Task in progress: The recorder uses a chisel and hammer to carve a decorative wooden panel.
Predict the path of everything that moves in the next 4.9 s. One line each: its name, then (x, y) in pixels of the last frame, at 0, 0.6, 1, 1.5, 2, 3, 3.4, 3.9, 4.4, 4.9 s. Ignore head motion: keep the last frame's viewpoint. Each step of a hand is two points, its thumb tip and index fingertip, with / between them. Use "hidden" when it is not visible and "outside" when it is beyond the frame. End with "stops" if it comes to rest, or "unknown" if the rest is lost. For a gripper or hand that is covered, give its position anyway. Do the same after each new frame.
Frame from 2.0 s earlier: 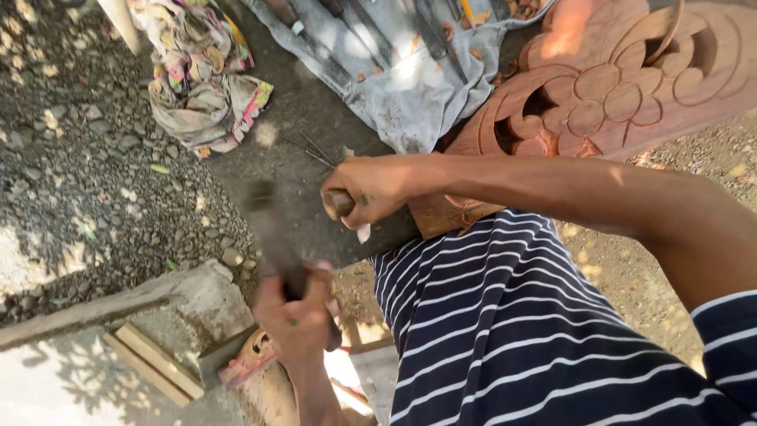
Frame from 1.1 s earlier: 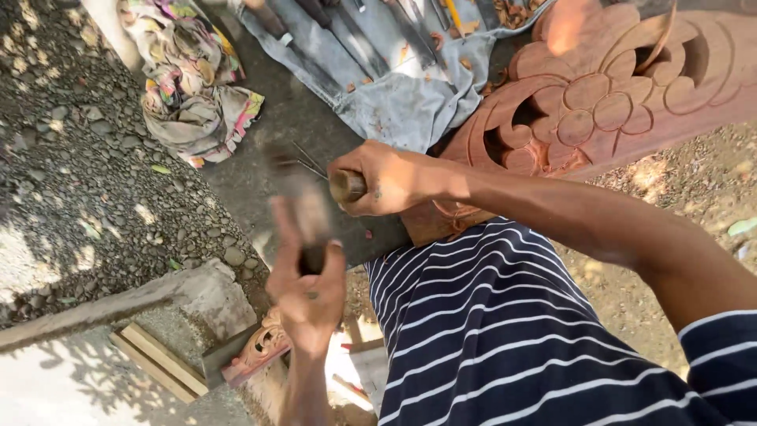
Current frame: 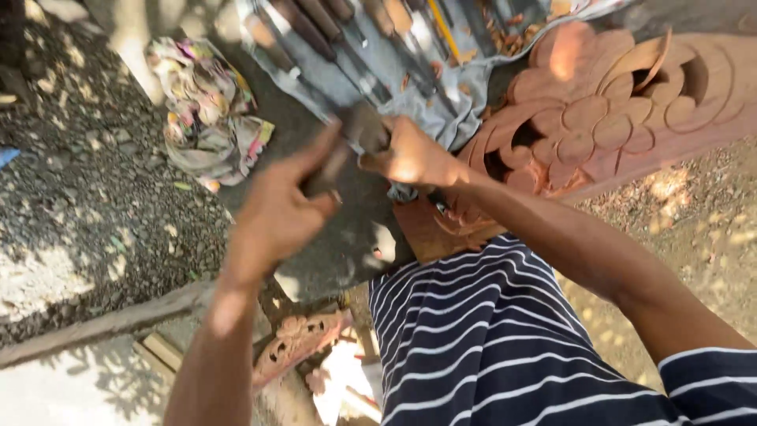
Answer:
claw hammer with dark wooden handle: (335, 160) (303, 237) (349, 263) (363, 249) (400, 269) (409, 253) (420, 223) (747, 124) hidden outside
wooden-handled carving chisel: (400, 160) (604, 124) (511, 274) (625, 201) outside outside outside outside outside outside
left hand: (336, 200)/(338, 125) (328, 246)/(314, 234) (371, 269)/(365, 267) (390, 258)/(373, 240) (422, 265)/(407, 257) (426, 251)/(413, 245) (441, 230)/(426, 219) outside/(733, 108) unknown
right hand: (363, 167)/(348, 123) (615, 81)/(627, 92) (496, 294)/(489, 267) (616, 207)/(642, 145) outside/(739, 141) outside outside outside outside outside

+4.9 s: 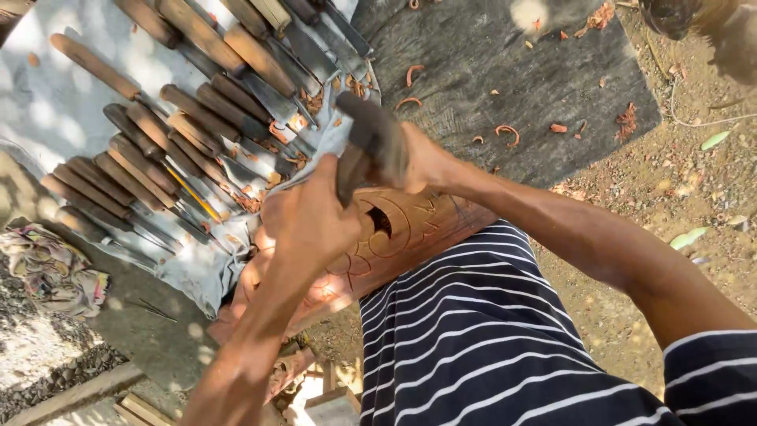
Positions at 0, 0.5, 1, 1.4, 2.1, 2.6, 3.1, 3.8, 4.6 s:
claw hammer with dark wooden handle: (352, 166) (351, 139) (235, 50) (253, 32) (278, 6) (424, 94) (458, 104) (516, 101) (680, 108)
wooden-handled carving chisel: (408, 166) (429, 147) (424, 141) (428, 136) (439, 124) (455, 141) (487, 148) (505, 157) (556, 186)
left hand: (340, 205)/(330, 172) (338, 177)/(334, 153) (321, 95)/(301, 54) (302, 52)/(278, 37) (349, 53)/(337, 22) (383, 73)/(367, 52) (431, 139)/(433, 111) (488, 120)/(495, 91) (652, 147)/(646, 105)
right hand: (360, 163)/(352, 121) (399, 155)/(398, 149) (397, 153)/(410, 147) (401, 148)/(406, 139) (410, 129)/(424, 125) (425, 139)/(432, 132) (465, 123)/(485, 86) (485, 136)/(495, 135) (550, 163)/(540, 162)

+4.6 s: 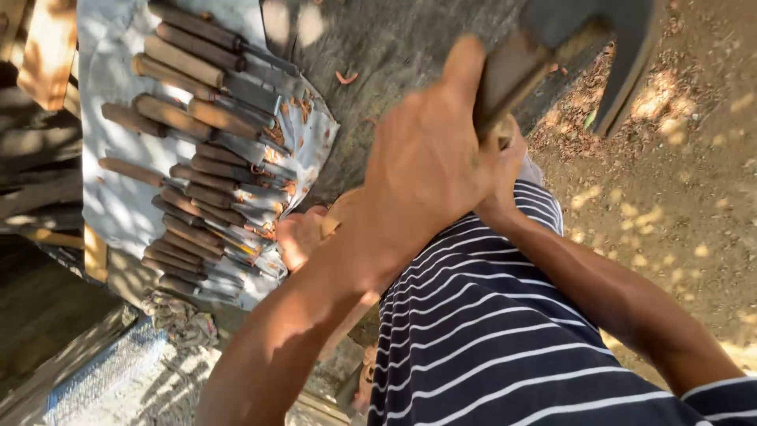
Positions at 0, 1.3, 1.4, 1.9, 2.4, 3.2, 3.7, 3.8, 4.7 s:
claw hammer with dark wooden handle: (511, 77) (328, 297) (372, 322) (511, 214) (482, 223) (508, 231) (470, 239) (441, 252) (481, 258)
wooden-handled carving chisel: (498, 142) (457, 217) (439, 239) (500, 187) (476, 220) (489, 203) (463, 211) (439, 236) (467, 226)
left hand: (495, 137)/(466, 91) (349, 322)/(322, 287) (368, 342)/(336, 287) (482, 235)/(515, 209) (455, 249)/(510, 195) (473, 264)/(536, 192) (445, 268)/(464, 226) (411, 284)/(463, 231) (465, 284)/(488, 240)
right hand: (479, 120)/(473, 119) (453, 188)/(469, 187) (460, 193)/(475, 181) (462, 181)/(482, 169) (465, 184)/(467, 186) (459, 196)/(468, 193) (439, 200)/(446, 203) (437, 210)/(436, 205) (442, 224)/(447, 220)

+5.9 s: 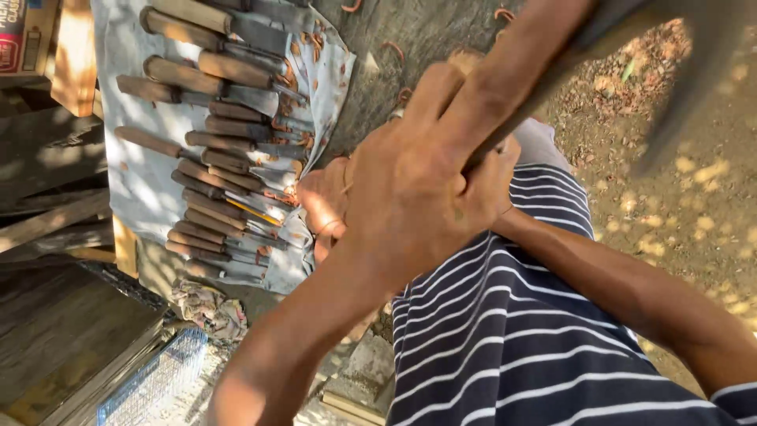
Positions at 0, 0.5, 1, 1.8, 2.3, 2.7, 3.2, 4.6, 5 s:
claw hammer with dark wooden handle: (544, 95) (465, 163) (507, 86) (251, 315) (256, 330) (312, 245) (427, 198) (431, 202) (353, 266)
wooden-handled carving chisel: hidden (464, 187) (485, 122) (397, 189) (374, 216) (404, 182) (476, 175) hidden (428, 231)
left hand: (471, 169)/(527, 86) (444, 172)/(514, 83) (457, 157)/(497, 77) (275, 329)/(241, 299) (279, 342)/(234, 314) (304, 247)/(261, 229) (406, 212)/(438, 157) (413, 231)/(445, 170) (342, 289)/(337, 248)
right hand: (463, 139)/(476, 132) (488, 139)/(466, 136) (474, 122)/(470, 114) (368, 186)/(382, 168) (354, 197)/(364, 193) (380, 178)/(380, 167) (449, 165)/(456, 157) (454, 178)/(454, 178) (406, 226)/(401, 226)

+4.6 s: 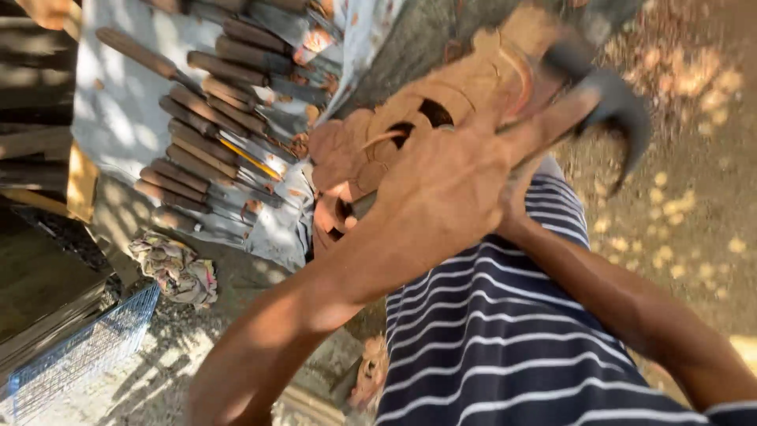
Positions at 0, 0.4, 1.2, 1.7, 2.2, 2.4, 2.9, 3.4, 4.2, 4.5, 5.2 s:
claw hammer with dark wooden handle: (538, 136) (439, 190) (267, 354) (256, 243) outside outside (273, 3) (87, 57) (244, 193) (180, 250) (280, 318)
wooden-handled carving chisel: hidden (478, 196) (352, 88) (379, 51) (431, 41) (448, 38) (384, 41) (339, 54) (318, 135) (314, 150) (334, 193)
left hand: (500, 171)/(572, 96) (406, 224)/(436, 157) (282, 345)/(261, 334) (289, 225)/(226, 206) outside outside (271, 49)/outside (204, 89)/(111, 9) (234, 184)/(199, 163) (219, 223)/(179, 222) (328, 291)/(303, 283)
right hand: (491, 159)/(491, 160) (452, 189)/(447, 187) (322, 54)/(317, 39) (343, 33)/(357, 25) (407, 37)/(417, 33) (411, 40)/(426, 48) (347, 29)/(352, 23) (311, 73)/(316, 62) (310, 158)/(304, 147) (305, 173)/(301, 163) (331, 220)/(333, 211)

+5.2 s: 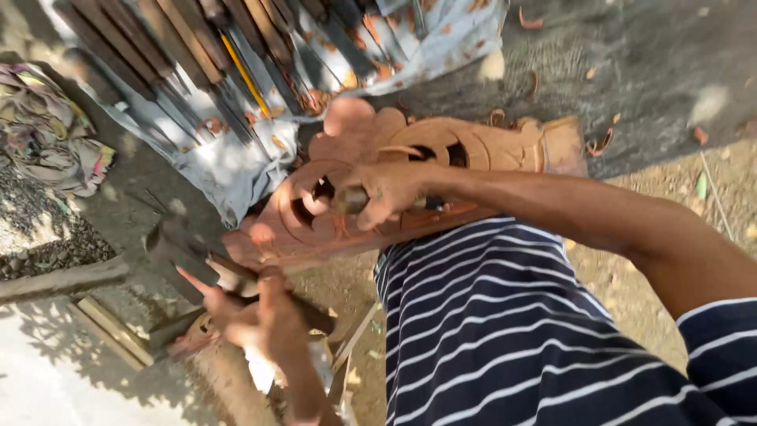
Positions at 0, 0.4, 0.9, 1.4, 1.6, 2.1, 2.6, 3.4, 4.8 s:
claw hammer with dark wooden handle: (237, 278) (304, 269) (327, 291) (414, 211) (572, 185) outside outside outside (454, 211)
wooden-handled carving chisel: (378, 200) (376, 203) (401, 221) (682, 153) (713, 167) (700, 207) (676, 202) (730, 204) (616, 91)
left hand: (301, 274)/(278, 253) (324, 265)/(285, 246) (352, 300)/(333, 281) (440, 224)/(425, 193) (578, 207)/(601, 106) outside outside outside (481, 230)/(445, 148)
right hand: (363, 223)/(364, 213) (353, 231)/(339, 228) (387, 248)/(383, 234) (699, 99)/(708, 112) (716, 124)/(717, 139) (736, 167)/(748, 170) (707, 157)/(712, 155) (732, 181)/(722, 180) (593, 52)/(601, 61)

